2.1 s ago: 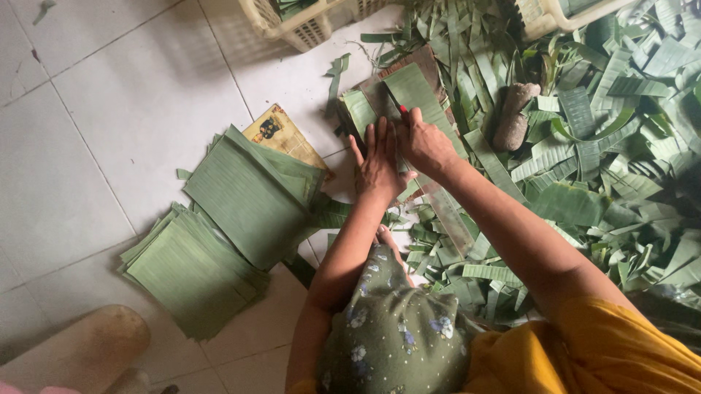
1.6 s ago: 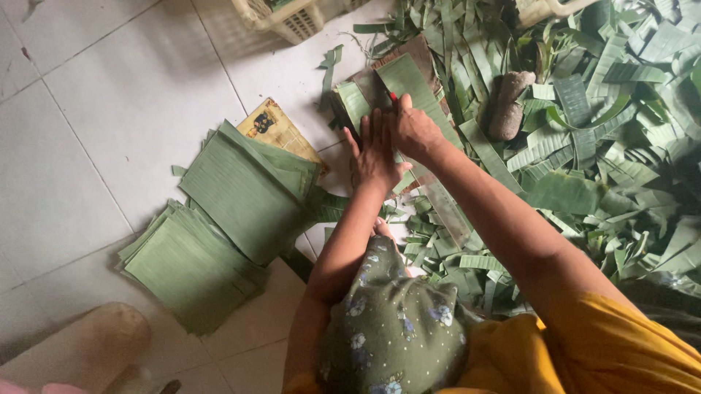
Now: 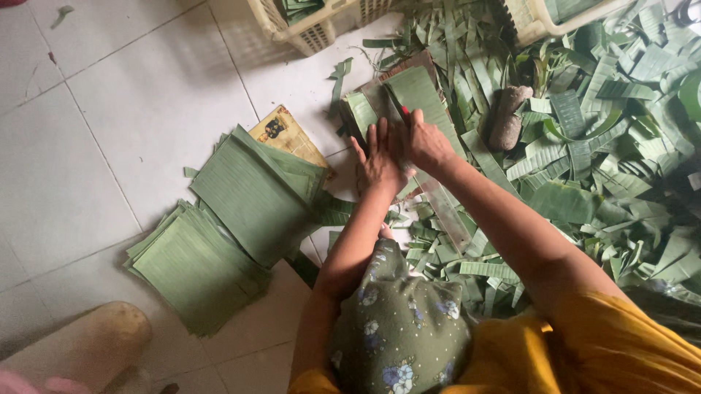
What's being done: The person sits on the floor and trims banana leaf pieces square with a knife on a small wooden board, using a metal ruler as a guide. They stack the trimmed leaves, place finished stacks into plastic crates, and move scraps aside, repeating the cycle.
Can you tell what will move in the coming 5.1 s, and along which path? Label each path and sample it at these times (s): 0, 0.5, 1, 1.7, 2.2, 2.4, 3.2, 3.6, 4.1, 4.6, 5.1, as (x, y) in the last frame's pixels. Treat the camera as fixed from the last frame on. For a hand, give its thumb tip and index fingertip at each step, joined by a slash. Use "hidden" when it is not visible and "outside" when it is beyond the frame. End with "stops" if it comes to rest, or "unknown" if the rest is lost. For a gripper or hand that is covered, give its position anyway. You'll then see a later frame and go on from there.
red-handled knife: (405, 112) (411, 129) (461, 199) (398, 107) (461, 204) (493, 255) (477, 233) stops
rectangular stack of banana leaf pieces: (426, 114) (426, 114) (426, 114) (426, 114) (426, 114) (426, 114) (424, 124) (439, 104) (436, 105) outside outside
left hand: (409, 172)/(390, 122) (410, 170)/(387, 122) (412, 169)/(387, 119) (415, 175)/(391, 125) (415, 170)/(390, 120) (416, 169)/(390, 119) (417, 175)/(392, 128) (418, 177)/(393, 128) (408, 183)/(383, 135) (397, 200)/(371, 152) (398, 199)/(373, 151)
right hand: (400, 127)/(414, 123) (411, 146)/(423, 141) (459, 209)/(470, 204) (397, 122)/(413, 116) (460, 216)/(472, 212) (466, 222)/(479, 222) (420, 117)/(448, 99) (425, 103)/(445, 90) (418, 101)/(430, 72) outside outside

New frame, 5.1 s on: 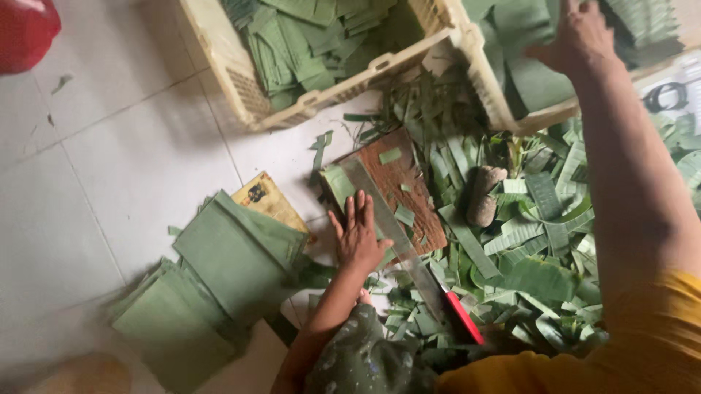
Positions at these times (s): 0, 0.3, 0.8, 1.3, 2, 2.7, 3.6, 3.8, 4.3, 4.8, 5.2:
long metal ruler: (396, 238) (396, 238) (448, 160) (445, 155) stops
rectangular stack of banana leaf pieces: (533, 53) (541, 77) stops
stack of banana leaf pieces with uneven edges: (359, 212) (359, 212) (359, 212) (362, 213) (368, 226) (351, 234) (369, 209) (377, 212) (369, 211) stops
left hand: (390, 241)/(366, 194) (391, 235)/(371, 186) (409, 222)/(385, 176) (418, 224)/(393, 179) (418, 217)/(396, 183) (402, 215)/(347, 195) (364, 168)/(330, 123) (374, 164)/(360, 113) (380, 191)/(371, 172) (387, 195)/(371, 166) (399, 202)/(374, 165)
right hand: (527, 53)/outside (414, 225)/(416, 189) (449, 170)/(448, 141) (361, 167)/(354, 146) (390, 188)/(372, 170) (408, 171)/(390, 161) (432, 205)/(433, 191) (423, 222)/(425, 213) (419, 220)/(420, 216) (460, 211)/(474, 205) (473, 215)/(472, 215)

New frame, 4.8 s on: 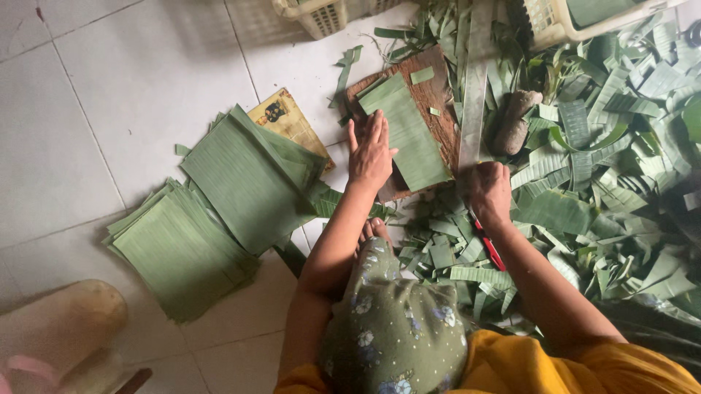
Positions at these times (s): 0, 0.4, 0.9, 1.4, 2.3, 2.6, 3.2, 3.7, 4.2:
red-handled knife: (486, 241) (486, 241) (486, 241) (493, 248) (404, 108) (400, 106) (464, 210) (405, 104) (399, 104)
long metal ruler: (474, 90) (474, 90) (404, 133) (402, 140) stops
left hand: (396, 149)/(382, 117) (408, 156)/(386, 115) (407, 160)/(395, 113) (411, 166)/(392, 116) (409, 171)/(381, 114) (407, 170)/(382, 114) stops
right hand: (468, 171)/(482, 165) (483, 173)/(481, 174) (458, 201)/(458, 203) (476, 237)/(490, 220) (401, 130)/(417, 124) (392, 121)/(408, 117) (459, 224)/(469, 216) (399, 121)/(411, 114) (390, 123)/(406, 118)

